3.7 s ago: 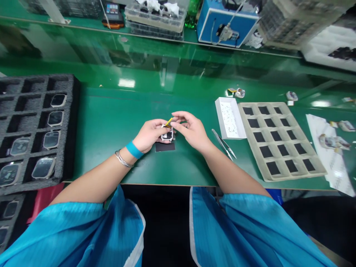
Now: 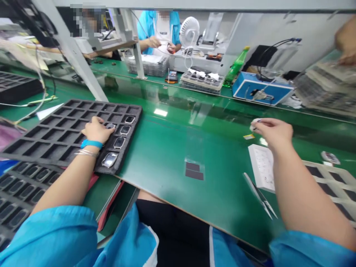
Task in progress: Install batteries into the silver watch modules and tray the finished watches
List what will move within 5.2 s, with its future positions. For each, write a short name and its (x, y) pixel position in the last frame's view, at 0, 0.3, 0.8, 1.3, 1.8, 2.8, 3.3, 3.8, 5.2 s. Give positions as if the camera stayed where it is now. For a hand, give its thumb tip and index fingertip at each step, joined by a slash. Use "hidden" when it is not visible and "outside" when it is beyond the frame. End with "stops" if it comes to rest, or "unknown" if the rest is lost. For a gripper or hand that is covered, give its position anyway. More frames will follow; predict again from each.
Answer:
silver watch module with battery: hidden (236, 137) (214, 156) (213, 157) (207, 154) (209, 151) (207, 147) (199, 145) (193, 155)
left hand: (114, 127)/(104, 123) (114, 129)/(104, 122) (115, 129)/(106, 123) (162, 134)/(158, 119) (206, 166)/(211, 150) (209, 163)/(197, 142) (206, 155)/(197, 138) (201, 150)/(197, 136) (198, 153)/(198, 152)

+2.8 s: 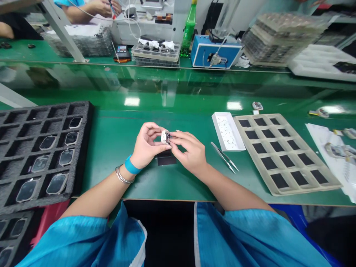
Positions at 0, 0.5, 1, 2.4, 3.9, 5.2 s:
silver watch module with battery: (166, 137) (162, 134) (159, 132) (160, 144) (160, 144) (164, 146)
small black adhesive pad: hidden hidden hidden (170, 148) (173, 141) (167, 146)
left hand: (172, 149)/(157, 130) (166, 142)/(156, 125) (160, 139)/(156, 123) (164, 140)/(164, 139) (164, 140)/(164, 138) (169, 142)/(167, 139)
right hand: (173, 142)/(167, 143) (215, 125)/(213, 125) (161, 149)/(162, 141) (170, 150)/(170, 151) (174, 138)/(178, 141) (168, 139)/(170, 135)

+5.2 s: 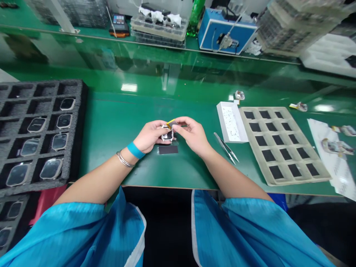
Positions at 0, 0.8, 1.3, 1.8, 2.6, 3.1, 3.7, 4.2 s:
silver watch module with battery: (167, 133) (167, 127) (170, 128) (75, 94) (34, 102) (39, 106) stops
silver watch module with battery: (240, 95) (240, 95) (240, 95) (240, 95) (229, 92) (201, 85) (176, 122) (174, 125)
left hand: (172, 129)/(170, 126) (167, 125)/(171, 120) (176, 129)/(174, 121) (89, 97)/(83, 77) (51, 97)/(38, 94) (162, 114)/(160, 102) (171, 123)/(172, 112) (174, 137)/(169, 119)
right hand: (172, 127)/(173, 123) (171, 130)/(164, 131) (167, 134)/(166, 117) (176, 123)/(177, 113) (224, 93)/(231, 94) (192, 93)/(195, 81) (174, 127)/(173, 127) (172, 132)/(170, 130)

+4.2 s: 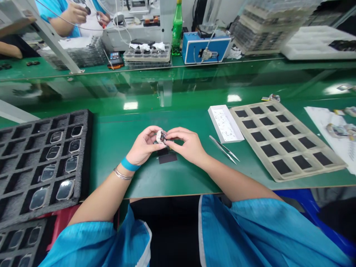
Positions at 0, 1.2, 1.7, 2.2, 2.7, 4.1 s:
silver watch module with battery: (161, 137) (161, 135) (161, 137) (160, 138) (155, 136) (165, 144)
left hand: (167, 147)/(161, 132) (163, 140)/(160, 127) (165, 143)/(160, 130) (166, 143)/(160, 131) (159, 139)/(154, 128) (171, 144)/(169, 139)
right hand: (166, 142)/(164, 140) (222, 118)/(219, 120) (171, 132)/(171, 133) (167, 138)/(167, 140) (172, 139)/(171, 132) (165, 135)/(159, 129)

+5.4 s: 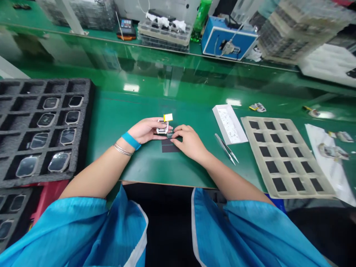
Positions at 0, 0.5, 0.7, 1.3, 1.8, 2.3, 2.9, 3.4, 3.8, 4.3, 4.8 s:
silver watch module with battery: (162, 128) (162, 129) (163, 129) (169, 134) (169, 134) (173, 133) (171, 132) (172, 130) (173, 141) (58, 84) (72, 83)
left hand: (167, 127)/(168, 123) (167, 127)/(168, 124) (169, 128)/(170, 124) (176, 132)/(177, 129) (174, 132)/(177, 128) (175, 138)/(180, 128) (171, 133)/(177, 126) (177, 133)/(178, 124) (178, 143)/(184, 135) (76, 88)/(65, 73) (85, 89)/(72, 80)
right hand: (172, 140)/(172, 141) (172, 139)/(171, 142) (177, 136)/(177, 139) (173, 135)/(178, 131) (174, 135)/(174, 134) (179, 124)/(181, 125) (173, 133)/(170, 134) (171, 136)/(171, 120) (174, 142)/(180, 124) (210, 159)/(211, 154) (215, 159)/(214, 156)

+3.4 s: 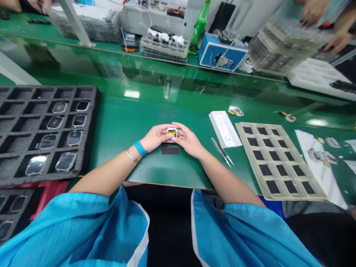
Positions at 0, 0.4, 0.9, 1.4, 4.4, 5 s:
silver watch module with battery: (172, 133) (174, 142) (69, 90) (80, 89) (90, 86) (84, 93)
silver watch module with battery: (238, 112) (238, 112) (238, 112) (238, 112) (194, 117) (181, 126)
left hand: (177, 136)/(178, 128) (177, 145)/(183, 138) (85, 94)/(76, 81) (92, 94)/(80, 86) (101, 91)/(90, 87) (181, 122)/(178, 119)
right hand: (171, 139)/(171, 124) (174, 144)/(179, 128) (207, 161)/(209, 157) (212, 161)/(211, 159) (196, 116)/(195, 111) (181, 126)/(182, 119)

